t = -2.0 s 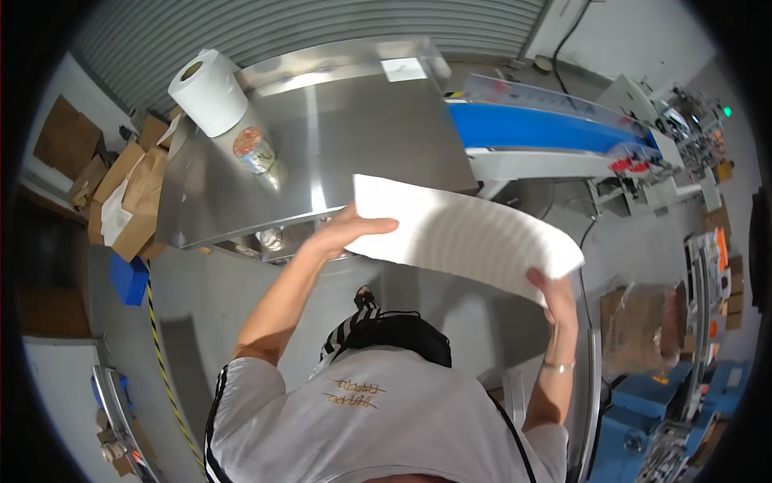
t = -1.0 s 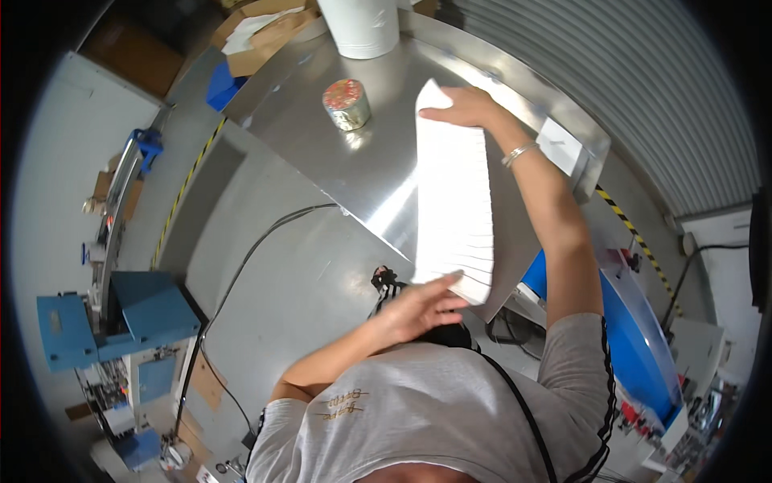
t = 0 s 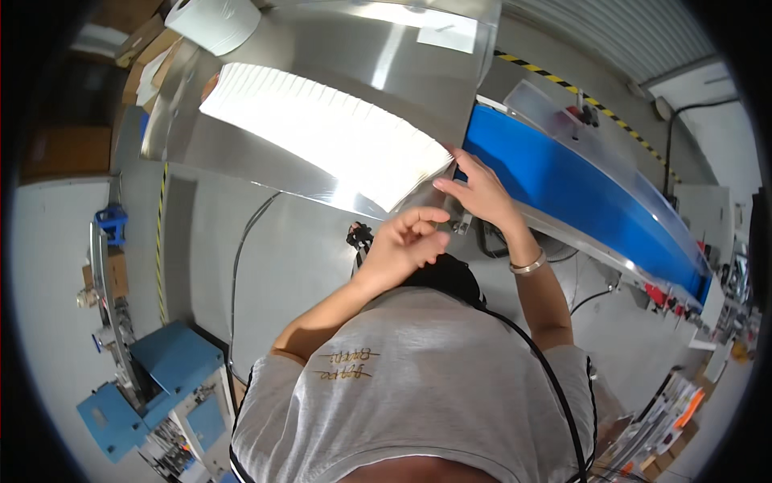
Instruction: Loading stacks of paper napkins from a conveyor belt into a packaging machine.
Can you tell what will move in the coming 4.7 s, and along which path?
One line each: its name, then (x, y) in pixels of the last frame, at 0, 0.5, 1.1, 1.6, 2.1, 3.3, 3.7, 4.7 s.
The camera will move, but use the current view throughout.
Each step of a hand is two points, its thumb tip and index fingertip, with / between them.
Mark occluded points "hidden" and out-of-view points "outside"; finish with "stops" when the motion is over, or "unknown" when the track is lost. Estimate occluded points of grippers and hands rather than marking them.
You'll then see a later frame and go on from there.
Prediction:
long stack of white napkins: (328, 130) (322, 126) (318, 124) (315, 123) (312, 121) (304, 113) stops
white napkin bundle: hidden hidden (508, 154) (605, 197) (605, 197) (605, 197) hidden hidden
white napkin bundle: hidden hidden hidden (457, 154) (558, 168) (693, 272) (693, 272) hidden
white napkin bundle: hidden hidden hidden hidden hidden (439, 169) (559, 170) (652, 233)
left hand: (429, 224)/(435, 193) (410, 183)/(419, 163) (396, 171)/(402, 150) (393, 180)/(406, 161) (380, 169)/(386, 150) (381, 153)/(383, 137) (380, 154)/(387, 139) (372, 152)/(382, 137)
right hand: (439, 185)/(443, 143) (441, 174)/(447, 141) (524, 147)/(526, 156) (438, 179)/(439, 146) (560, 165)/(582, 157) (454, 158)/(457, 149) (568, 161)/(587, 161) (454, 160)/(465, 125)

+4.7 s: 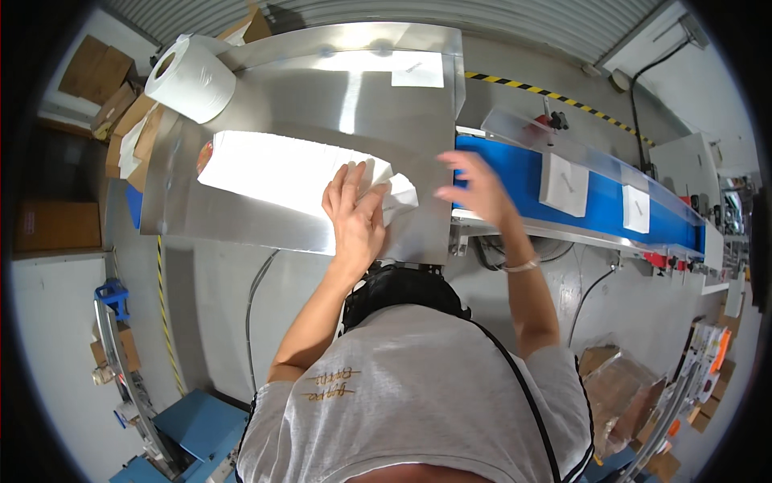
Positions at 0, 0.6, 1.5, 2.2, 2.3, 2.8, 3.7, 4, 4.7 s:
long stack of white napkins: (302, 173) (298, 172) (292, 170) (286, 169) (286, 170) (279, 168) (274, 166) stops
white napkin bundle: hidden (517, 171) (629, 192) (629, 192) (629, 192) (629, 192) hidden hidden hidden
white napkin bundle: hidden hidden (533, 177) (602, 196) (602, 196) (602, 196) (602, 196) hidden hidden
white napkin bundle: hidden hidden hidden (509, 168) (517, 170) (639, 191) stops
white napkin bundle: hidden hidden hidden hidden hidden (397, 175) (576, 179) stops
white napkin bundle: hidden hidden hidden hidden hidden hidden (437, 169) (517, 172) (655, 214)
left hand: (376, 200)/(383, 185) (363, 192)/(367, 173) (355, 191)/(365, 176) (341, 188)/(345, 170) (341, 189)/(346, 172) (334, 186)/(335, 167) (322, 184)/(321, 163) (323, 187)/(328, 170) (311, 184)/(317, 164)
right hand: (448, 191)/(451, 158) (522, 163)/(538, 156) (498, 169)/(515, 149) (522, 168)/(552, 157) (496, 164)/(518, 144) (444, 168)/(446, 164) (457, 166)/(459, 160) (498, 158)/(524, 144) (494, 161)/(507, 159)

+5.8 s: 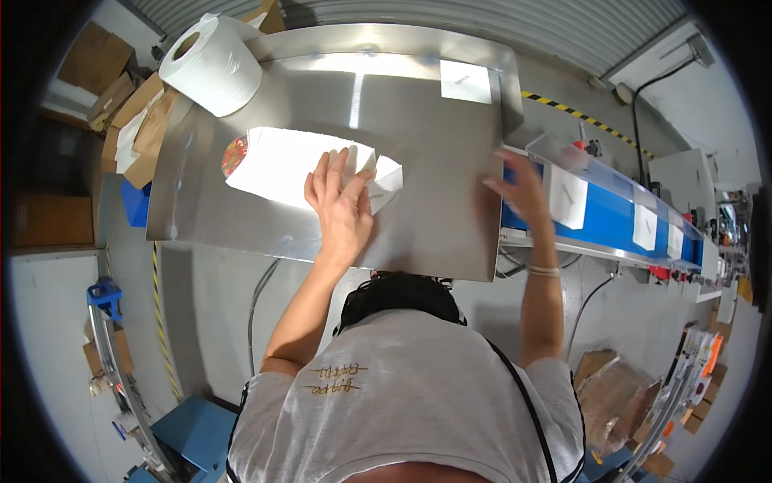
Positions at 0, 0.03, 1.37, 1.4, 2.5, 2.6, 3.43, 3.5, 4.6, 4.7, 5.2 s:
long stack of white napkins: (309, 169) (309, 168) (298, 166) (299, 165) (294, 165) (296, 165) (290, 164) (289, 164) (283, 162) stops
white napkin bundle: hidden hidden (462, 185) (479, 182) (637, 224) (637, 224) (637, 224) (637, 224) hidden hidden hidden
white napkin bundle: hidden hidden hidden hidden (525, 182) (536, 188) (632, 222) (632, 222) (632, 222) (632, 222) hidden
white napkin bundle: hidden hidden hidden hidden hidden hidden (518, 182) (530, 184) (645, 229) stops
left hand: (359, 190)/(369, 171) (360, 190)/(370, 172) (334, 183)/(337, 161) (334, 183)/(337, 161) (323, 181)/(329, 161) (324, 182)/(332, 163) (311, 177)/(316, 156) (312, 177)/(317, 158) (301, 174)/(307, 156) (303, 174)/(309, 157) (290, 167)/(289, 146)
right hand: (499, 179)/(512, 153) (474, 185)/(480, 154) (481, 171)/(475, 167) (494, 172)/(493, 168) (536, 173)/(549, 172) (529, 172)/(548, 162) (532, 170)/(545, 169) (532, 167)/(551, 162) (466, 155)/(478, 132) (396, 164)/(393, 135) (455, 172)/(455, 155)

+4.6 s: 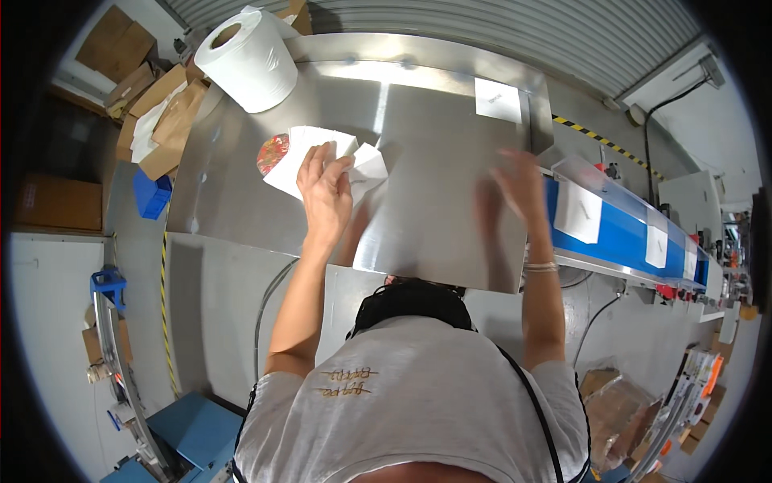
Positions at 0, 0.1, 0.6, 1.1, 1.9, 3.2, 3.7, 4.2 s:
long stack of white napkins: (323, 164) (323, 163) (321, 164) (320, 161) (322, 163) (327, 165) (482, 221) (479, 216)
white napkin bundle: hidden hidden (472, 199) (593, 222) (593, 222) hidden hidden hidden
white napkin bundle: hidden hidden hidden hidden (415, 199) (646, 240) stops
white napkin bundle: hidden hidden hidden hidden hidden (463, 202) (592, 219) (651, 243)
left hand: (340, 177)/(348, 160) (342, 178)/(351, 162) (329, 170)/(330, 149) (331, 172)/(335, 151) (317, 167)/(315, 147) (325, 167)/(312, 149) (467, 230)/(471, 206) (464, 229)/(474, 214)
right hand: (498, 172)/(510, 151) (433, 176)/(432, 148) (484, 187)/(484, 171) (475, 171)/(484, 149) (422, 181)/(422, 171) (465, 181)/(465, 176) (596, 206)/(610, 204) (512, 224)/(515, 198)

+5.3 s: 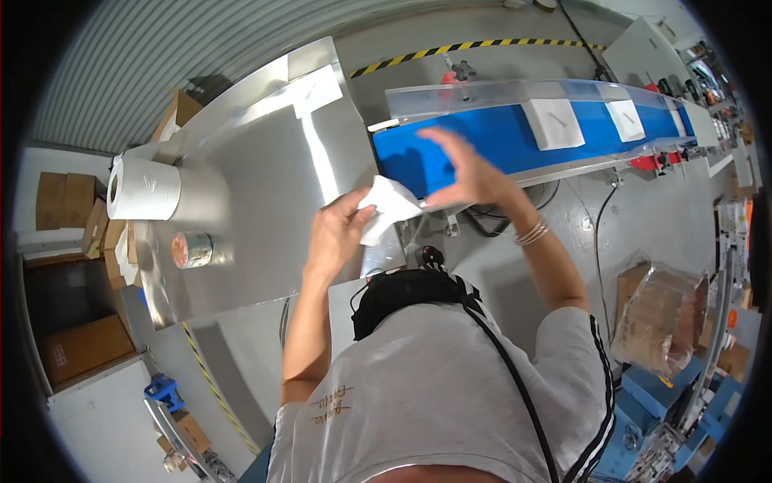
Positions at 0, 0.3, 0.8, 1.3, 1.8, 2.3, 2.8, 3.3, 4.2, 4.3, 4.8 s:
white napkin bundle: (390, 208) (440, 196) (562, 121) (640, 143) (640, 143) (640, 143) hidden hidden hidden hidden hidden
left hand: (368, 209)/(364, 192) (398, 198)/(393, 182) (415, 199)/(412, 188) (414, 198)/(418, 192) (418, 238)/(427, 234) (427, 214)/(432, 207) (381, 350)/(383, 347) (417, 414)/(417, 409) outside stops
right hand: (436, 192)/(432, 133) (427, 171)/(428, 166) (580, 115)/(589, 117) (447, 295)/(448, 300) (405, 323)/(408, 323) (395, 361)/(398, 358) (371, 413)/(366, 410) (340, 415)/(339, 413) (414, 464)/(414, 460) (426, 473)/(424, 468) outside

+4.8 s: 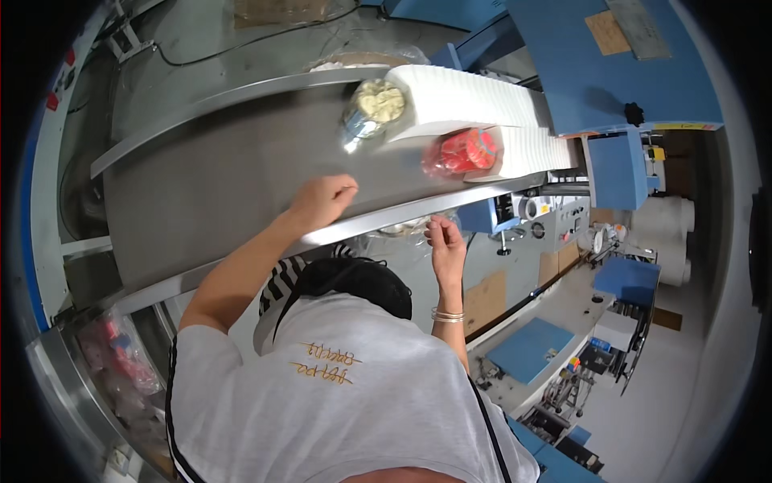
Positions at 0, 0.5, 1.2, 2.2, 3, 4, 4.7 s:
left hand: (353, 190)/(352, 187) (337, 186)/(331, 182) (453, 172)/(460, 142) (438, 175)/(443, 138) (251, 159)/(252, 164) (252, 160)/(254, 165) (354, 246)/(357, 231)
right hand: (431, 224)/(429, 220) (476, 173)/(488, 160) (478, 177)/(492, 155) (472, 188)/(486, 169) (390, 177)/(391, 181) (390, 179)/(394, 175) (379, 180)/(385, 181)

